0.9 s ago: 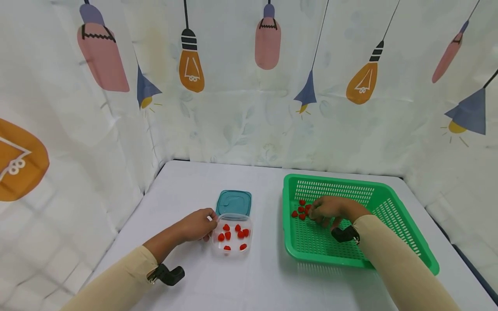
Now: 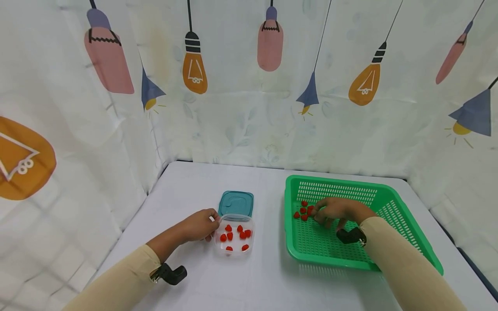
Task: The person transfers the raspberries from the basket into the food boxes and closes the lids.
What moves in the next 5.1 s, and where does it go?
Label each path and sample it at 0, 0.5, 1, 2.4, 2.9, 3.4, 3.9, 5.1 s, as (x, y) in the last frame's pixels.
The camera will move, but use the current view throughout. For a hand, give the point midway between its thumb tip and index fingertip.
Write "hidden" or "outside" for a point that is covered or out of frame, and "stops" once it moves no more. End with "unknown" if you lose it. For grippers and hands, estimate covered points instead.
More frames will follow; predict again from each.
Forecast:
red raspberry: hidden hidden hidden (308, 198) (305, 195) (298, 192) (290, 192) (269, 194)
right hand: (309, 219) (309, 221) (309, 217) (302, 197) (299, 195) (293, 193) (285, 193) (263, 195)

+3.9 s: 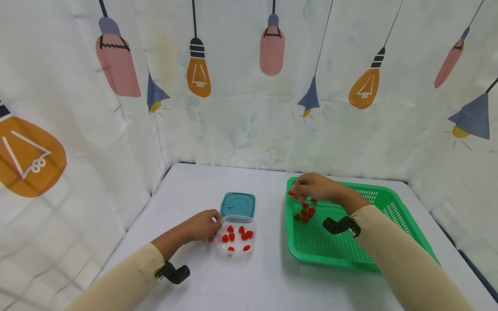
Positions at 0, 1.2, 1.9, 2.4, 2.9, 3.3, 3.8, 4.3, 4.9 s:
red raspberry: (291, 194) (270, 195) (257, 202) (251, 210) (223, 245) stops
right hand: (286, 193) (265, 196) (251, 203) (244, 208) (252, 204) (268, 197) (285, 198) (294, 206) (297, 216)

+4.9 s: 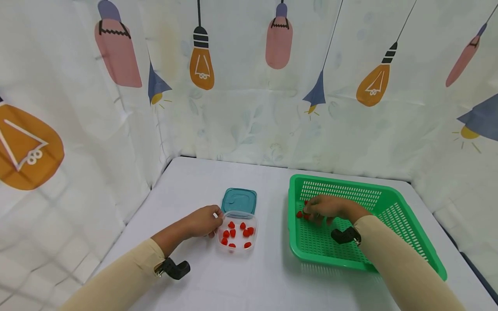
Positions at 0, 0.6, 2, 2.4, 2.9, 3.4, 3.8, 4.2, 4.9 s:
red raspberry: (307, 217) (307, 216) (300, 195) (295, 191) (279, 192) (267, 194) (258, 200) (253, 208) (243, 240)
right hand: (300, 214) (299, 214) (291, 189) (286, 185) (270, 186) (256, 189) (247, 196) (240, 204) (249, 200)

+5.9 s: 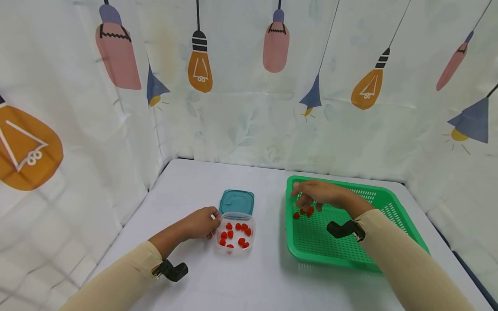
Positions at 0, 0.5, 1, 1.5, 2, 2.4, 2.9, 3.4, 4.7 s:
red raspberry: (296, 215) (296, 215) (296, 215) (295, 215) (300, 212) (301, 205) (297, 199) (291, 193) (252, 205)
right hand: (287, 194) (292, 199) (288, 205) (287, 208) (291, 204) (293, 195) (290, 191) (283, 183) (240, 199)

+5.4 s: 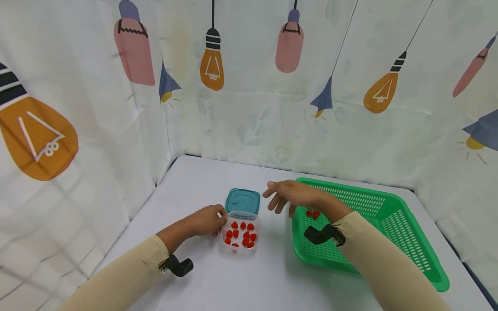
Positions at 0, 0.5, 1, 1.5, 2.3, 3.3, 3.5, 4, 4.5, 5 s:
red raspberry: (315, 216) (315, 216) hidden hidden hidden (317, 215) (318, 215) (317, 214) (316, 213) (318, 204)
right hand: (258, 195) (290, 195) (301, 210) (301, 214) (300, 214) (305, 207) (306, 206) (305, 206) (306, 207) (307, 197)

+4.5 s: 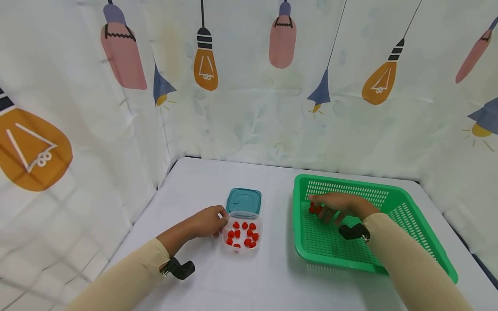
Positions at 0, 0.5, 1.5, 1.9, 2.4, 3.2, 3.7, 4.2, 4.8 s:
red raspberry: (317, 210) (318, 201) (299, 186) (281, 191) (256, 202) (242, 234) stops
right hand: (307, 204) (307, 194) (289, 183) (270, 188) (245, 199) (241, 210) (271, 196) (293, 195) (301, 200)

